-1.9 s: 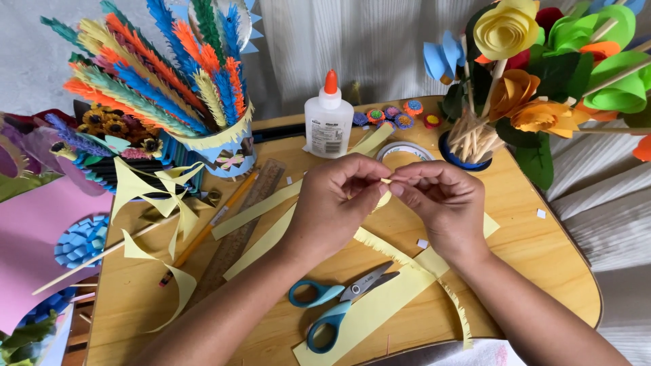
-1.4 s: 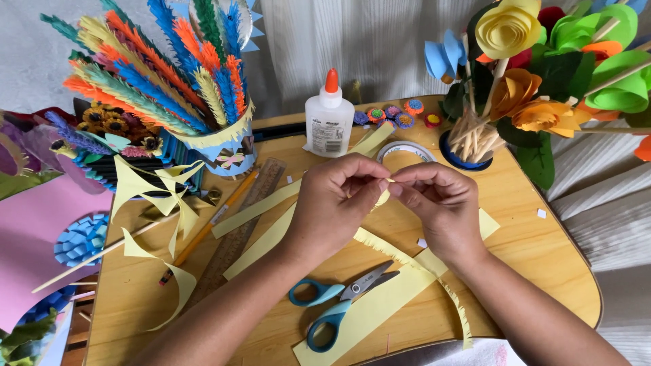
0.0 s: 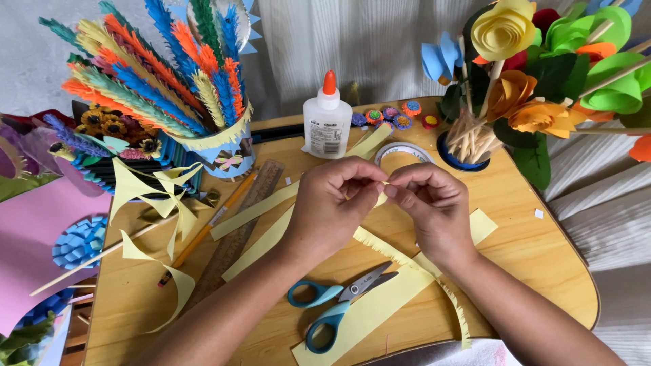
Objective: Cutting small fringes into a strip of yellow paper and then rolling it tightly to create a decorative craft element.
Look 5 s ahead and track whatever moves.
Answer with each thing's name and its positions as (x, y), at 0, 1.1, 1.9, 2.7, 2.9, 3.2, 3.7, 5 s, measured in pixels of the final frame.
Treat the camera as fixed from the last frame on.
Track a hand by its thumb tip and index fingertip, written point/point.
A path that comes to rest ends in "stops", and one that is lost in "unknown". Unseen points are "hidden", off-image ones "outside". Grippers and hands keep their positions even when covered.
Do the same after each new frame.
fringed yellow paper strip: (387, 248) (387, 247) (387, 248) (388, 247) (388, 247) (387, 247) (391, 252) (367, 258)
left hand: (379, 186)/(388, 177) (381, 191)/(388, 176) (382, 187)/(388, 176) (381, 188)/(390, 178) (382, 188)/(390, 178) (380, 187)/(388, 176) (346, 154)/(351, 144) (379, 186)/(383, 173)
right hand: (386, 189)/(393, 182) (391, 189)/(398, 179) (386, 189)/(393, 179) (390, 187)/(394, 180) (388, 187)/(394, 180) (390, 187)/(398, 178) (369, 228)/(363, 214) (386, 185)/(386, 176)

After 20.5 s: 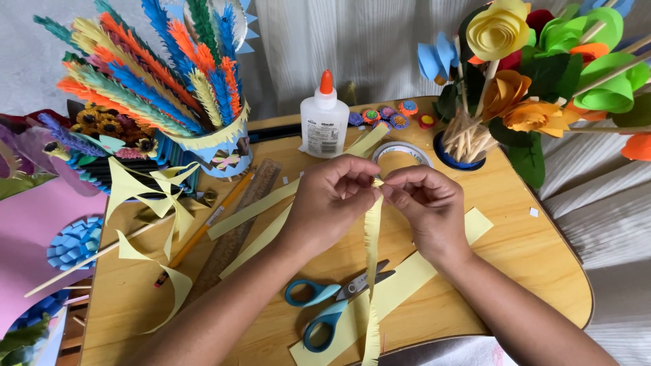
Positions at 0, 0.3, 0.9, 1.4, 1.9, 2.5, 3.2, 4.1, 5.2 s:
fringed yellow paper strip: (373, 264) (373, 265) (372, 265) (374, 264) (375, 264) (371, 265) (368, 264) (371, 264) (359, 261)

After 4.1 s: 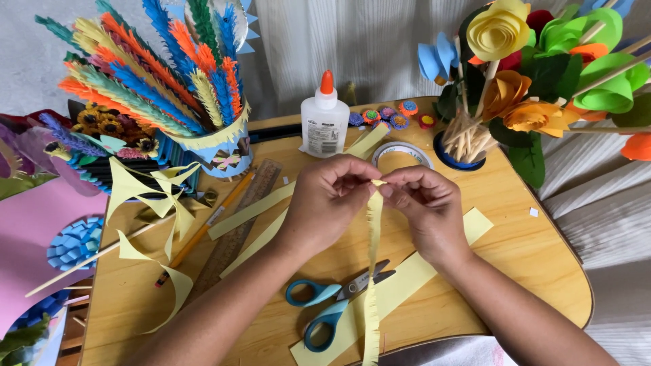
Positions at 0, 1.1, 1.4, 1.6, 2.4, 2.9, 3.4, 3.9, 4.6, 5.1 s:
fringed yellow paper strip: (372, 264) (360, 260) (332, 256) (327, 257) (331, 248) (330, 250) (333, 262) (336, 250) (328, 246) (330, 254)
left hand: (373, 187)/(381, 172) (374, 188)/(379, 166) (372, 188)/(373, 156) (373, 197)/(375, 160) (373, 206)/(378, 160) (372, 194)/(371, 152) (376, 200)/(368, 154) (376, 196)/(372, 149) (371, 194)/(363, 150) (373, 195)/(360, 150)
right hand: (382, 191)/(384, 179) (382, 192)/(384, 178) (376, 200)/(380, 184) (370, 212)/(372, 176) (373, 206)/(376, 183) (372, 200)/(378, 179) (372, 201)/(376, 185) (373, 207)/(377, 178) (369, 205)/(374, 183) (370, 202)/(371, 181)

